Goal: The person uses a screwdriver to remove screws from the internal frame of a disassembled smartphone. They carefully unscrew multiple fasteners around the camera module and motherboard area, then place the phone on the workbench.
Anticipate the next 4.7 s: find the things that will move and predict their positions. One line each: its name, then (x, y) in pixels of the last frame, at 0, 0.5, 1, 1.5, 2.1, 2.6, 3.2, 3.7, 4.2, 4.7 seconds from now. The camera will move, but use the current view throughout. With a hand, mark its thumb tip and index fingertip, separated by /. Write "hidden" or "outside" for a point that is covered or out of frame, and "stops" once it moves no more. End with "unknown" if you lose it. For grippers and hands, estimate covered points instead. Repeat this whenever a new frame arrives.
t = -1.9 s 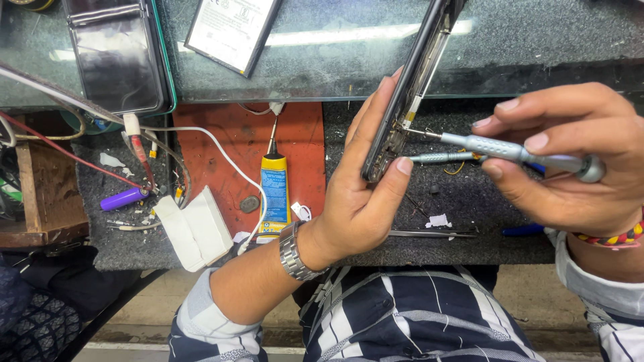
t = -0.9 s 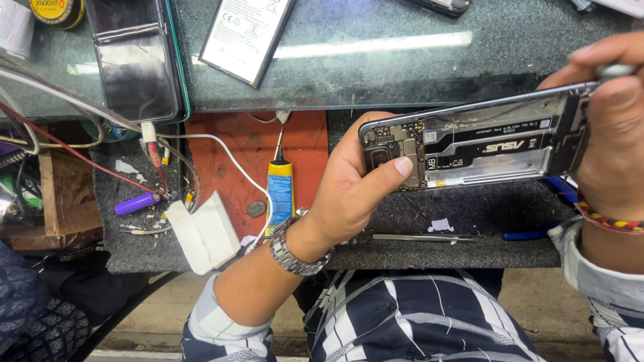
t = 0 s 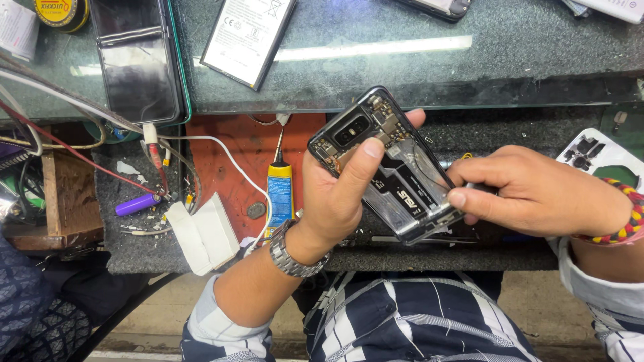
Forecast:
opened ASUS smartphone: (388, 166) (408, 189) (413, 187) (412, 197) (412, 208) (410, 203) (394, 189) (390, 188) (390, 181) (392, 182)
silver precision screwdriver: hidden hidden (493, 147) (484, 161) (496, 155) (486, 144) (469, 156) (457, 163) (516, 148) (503, 167)
left hand: (376, 144)/(398, 123) (417, 175)/(427, 140) (423, 185)/(432, 140) (422, 180)/(431, 149) (425, 180)/(445, 160) (427, 179)/(436, 143) (391, 157)/(412, 137) (393, 171)/(423, 138) (398, 182)/(415, 124) (402, 187)/(419, 124)
right hand: (453, 200)/(455, 205) (454, 169)/(469, 143) (443, 169)/(447, 150) (449, 165)/(454, 145) (462, 154)/(467, 134) (460, 144)/(452, 122) (441, 179)/(425, 153) (450, 178)/(452, 162) (513, 162)/(534, 154) (490, 174)/(518, 168)

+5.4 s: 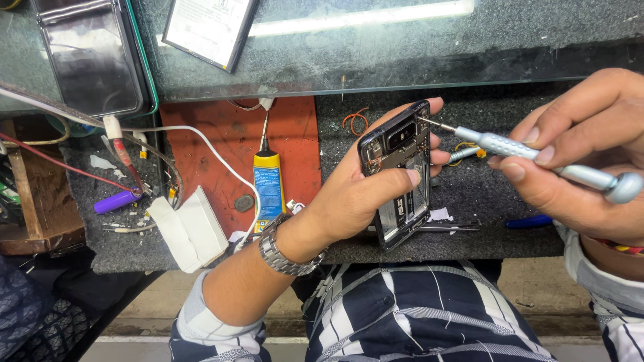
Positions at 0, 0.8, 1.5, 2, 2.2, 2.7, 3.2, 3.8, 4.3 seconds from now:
opened ASUS smartphone: (399, 176) (400, 175) (402, 184) stops
silver precision screwdriver: (530, 154) (535, 156) (542, 138) (528, 133) (520, 138) (528, 138) (523, 137) (533, 139) (536, 139)
left hand: (412, 176)/(431, 104) (417, 176)/(434, 104) (416, 184)/(420, 90) (415, 187)/(429, 100) stops
right hand: (509, 160)/(544, 154) (515, 162)/(549, 158) (526, 136)/(561, 133) (509, 141)/(531, 123) (502, 160)/(521, 144) (504, 157)/(528, 122) (511, 162)/(530, 127) (513, 159)/(540, 121) (515, 155)/(548, 112)

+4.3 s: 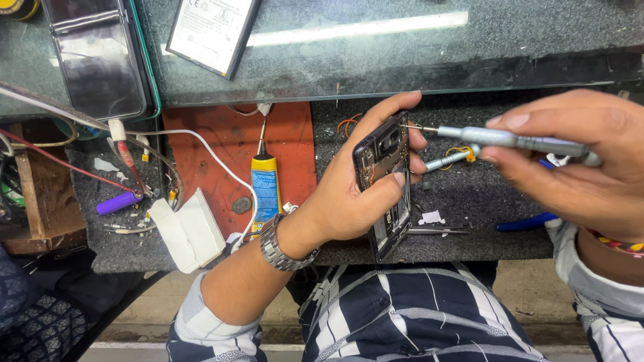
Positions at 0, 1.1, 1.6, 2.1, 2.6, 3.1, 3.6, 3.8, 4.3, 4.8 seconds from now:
right hand: (491, 156)/(517, 114) (501, 156)/(528, 143) (509, 155)/(529, 133) (504, 154)/(524, 132) (500, 155)/(521, 135) (506, 156)/(528, 135) (501, 158)/(521, 135) (499, 156)/(520, 130) (496, 156)/(521, 131) (502, 156)/(539, 118)

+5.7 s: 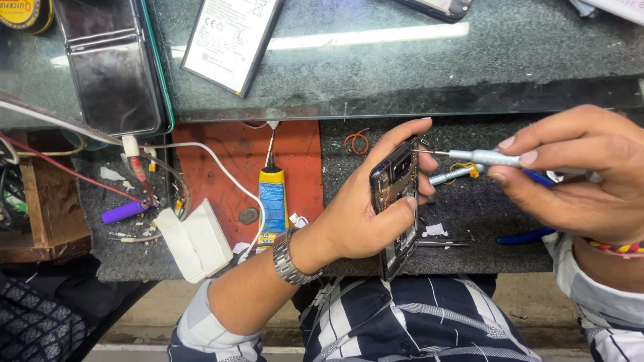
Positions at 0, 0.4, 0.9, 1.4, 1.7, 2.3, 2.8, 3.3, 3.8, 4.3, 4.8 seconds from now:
opened ASUS smartphone: (396, 207) (396, 200) (393, 198) (392, 205) (369, 196) (340, 167) (331, 155) (370, 141) (400, 98) (407, 95) (420, 95)
silver precision screwdriver: (511, 160) (508, 149) (499, 148) (513, 153) (533, 143) (571, 283) (471, 252) (499, 224) (522, 190) (509, 187) (498, 189)
left hand: (406, 206)/(425, 123) (408, 191)/(422, 115) (415, 184)/(419, 114) (403, 176)/(421, 125) (318, 160)/(375, 102) (235, 167)/(292, 96) (223, 172)/(257, 94) (281, 158)/(283, 102) (319, 117)/(298, 64) (360, 125)/(293, 64) (375, 136)/(302, 70)
right hand: (504, 169)/(535, 151) (498, 154)/(524, 126) (497, 163)/(525, 136) (501, 165)/(550, 120) (568, 133)/(542, 134) (594, 260)/(573, 262) (424, 235)/(411, 230) (460, 191)/(439, 200) (489, 134)/(490, 158) (482, 170)/(491, 163) (517, 204)/(509, 192)

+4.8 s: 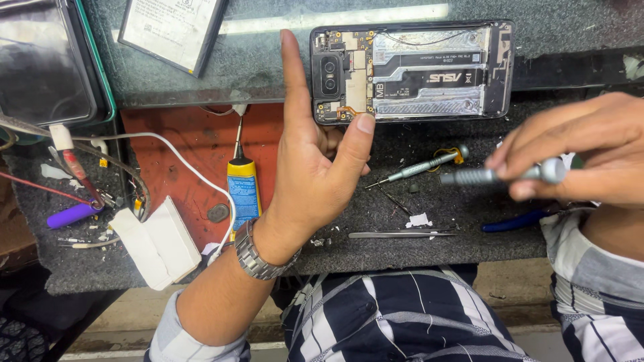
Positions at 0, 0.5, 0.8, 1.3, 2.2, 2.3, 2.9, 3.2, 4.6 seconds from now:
silver precision screwdriver: (493, 176) (478, 156) (476, 155) (475, 155) (478, 157) (480, 158) (541, 171) (547, 168) (533, 174)
left hand: (363, 121)/(276, 45) (294, 108)/(249, 60) (320, 153)/(322, 132) (393, 168)/(398, 160) (404, 163)/(407, 146) (408, 162)/(405, 155) (422, 167)/(430, 153) (429, 176)/(438, 161) (427, 181)/(426, 168)
right hand: (514, 190)/(505, 178) (499, 177)/(484, 161) (500, 176)/(482, 160) (500, 177)/(479, 160) (497, 176)/(490, 163) (497, 178)/(491, 163) (566, 184)/(562, 163) (609, 180)/(594, 152) (557, 196)/(548, 159)

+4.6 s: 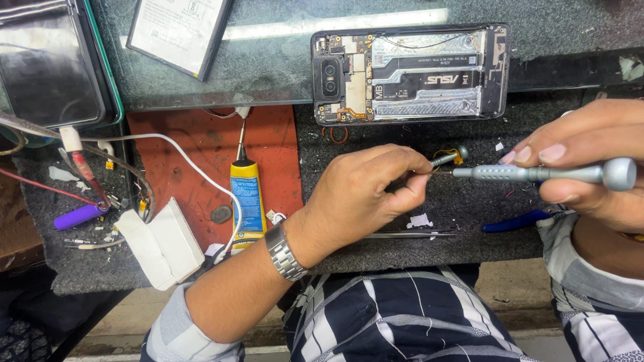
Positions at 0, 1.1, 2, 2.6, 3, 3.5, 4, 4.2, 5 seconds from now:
silver precision screwdriver: (530, 174) (523, 179) (472, 189) (495, 175) (509, 159) (449, 189) (452, 177) (453, 176) (443, 182)
silver screwdriver with yellow rubber band: (433, 164) (433, 164) (433, 164) (433, 164) (433, 164) (418, 177) hidden hidden hidden
left hand: (426, 181)/(425, 169) (425, 178)/(425, 165) (414, 182)/(408, 170) (408, 177)/(404, 155) (379, 162)/(383, 146) (393, 170)/(394, 152) (373, 144)/(375, 130) (361, 138)/(362, 130) (374, 150)/(375, 139)
right hand: (554, 195)/(545, 159) (545, 203)/(545, 170) (484, 218)/(473, 181) (494, 198)/(498, 159) (483, 176)/(484, 141) (448, 201)/(425, 182) (432, 194)/(416, 145) (431, 198)/(417, 148) (427, 202)/(419, 177)

